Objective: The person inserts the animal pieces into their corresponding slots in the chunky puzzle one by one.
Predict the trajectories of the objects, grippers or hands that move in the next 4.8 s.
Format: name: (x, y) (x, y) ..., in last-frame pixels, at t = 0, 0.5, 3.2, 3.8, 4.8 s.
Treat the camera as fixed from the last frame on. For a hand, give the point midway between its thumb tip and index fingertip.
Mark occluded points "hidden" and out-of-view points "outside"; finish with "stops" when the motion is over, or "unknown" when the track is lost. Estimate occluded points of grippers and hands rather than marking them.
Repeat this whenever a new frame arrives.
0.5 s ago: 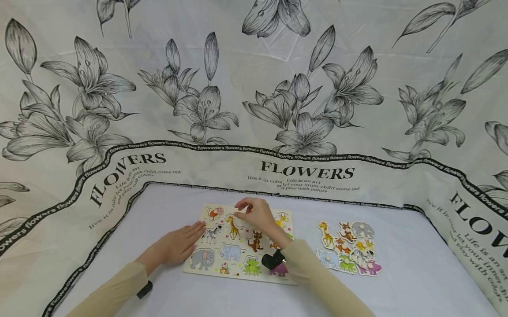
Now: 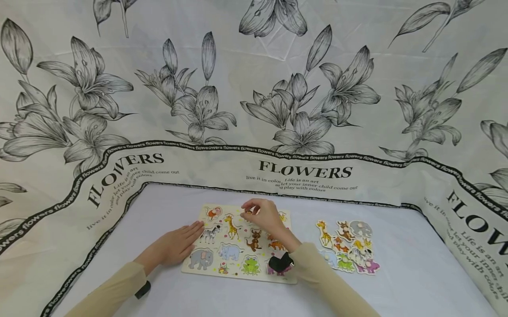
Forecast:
right hand: (250, 211) (259, 213) (316, 223) (325, 223) (335, 227)

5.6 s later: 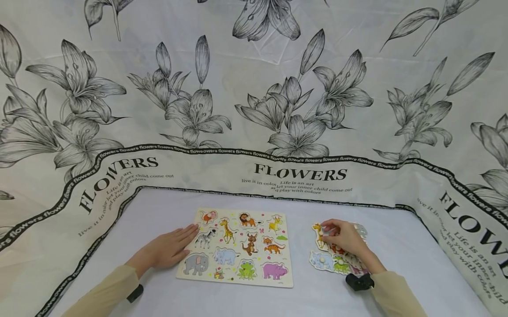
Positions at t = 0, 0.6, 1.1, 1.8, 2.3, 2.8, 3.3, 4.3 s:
giraffe puzzle piece: (320, 236) (320, 236) (320, 237) (318, 234) (307, 234) (300, 234) (293, 234) (274, 235)
right hand: (328, 231) (326, 231) (326, 233) (323, 229) (313, 229) (307, 230) (299, 230) (280, 229)

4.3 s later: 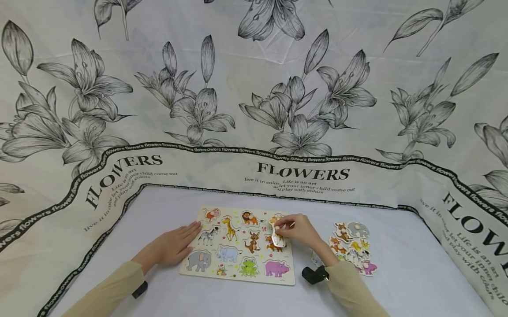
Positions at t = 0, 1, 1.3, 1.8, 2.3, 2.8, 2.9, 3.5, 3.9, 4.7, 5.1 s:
giraffe puzzle piece: (277, 232) (259, 234) (254, 232) (247, 231) (242, 228) (238, 227) (237, 227) (232, 227) stops
right hand: (283, 228) (265, 229) (260, 229) (253, 227) (248, 224) (244, 223) (242, 223) (238, 223) stops

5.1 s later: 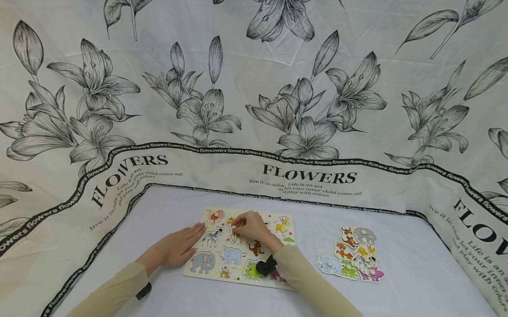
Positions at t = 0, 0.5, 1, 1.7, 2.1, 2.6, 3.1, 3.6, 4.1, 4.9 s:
right hand: (240, 227) (240, 227) (240, 228) (243, 226) (247, 226) (253, 228) (259, 229) (266, 232) (276, 234) (297, 237)

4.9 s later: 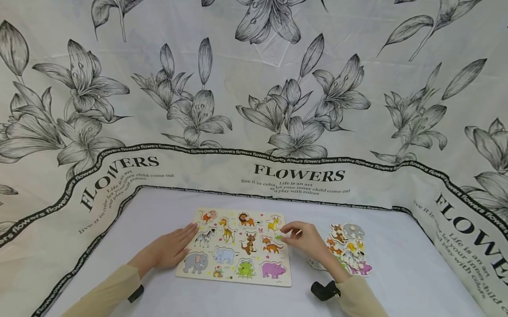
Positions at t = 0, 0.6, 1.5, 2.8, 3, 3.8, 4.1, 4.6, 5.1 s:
right hand: (289, 234) (301, 237) (323, 235) (349, 243) (351, 246) (359, 250) stops

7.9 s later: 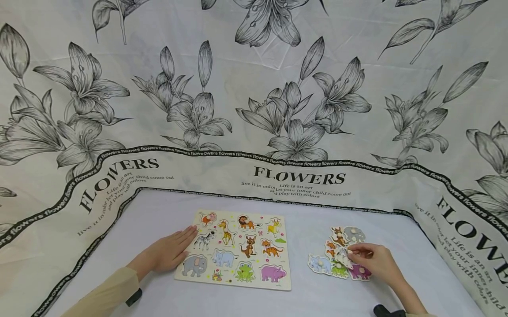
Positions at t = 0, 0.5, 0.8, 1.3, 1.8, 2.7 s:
zebra puzzle piece: (345, 256) (339, 254) (335, 253) (326, 252) (314, 251) (297, 254)
right hand: (354, 251) (348, 248) (344, 248) (334, 245) (323, 244) (305, 248)

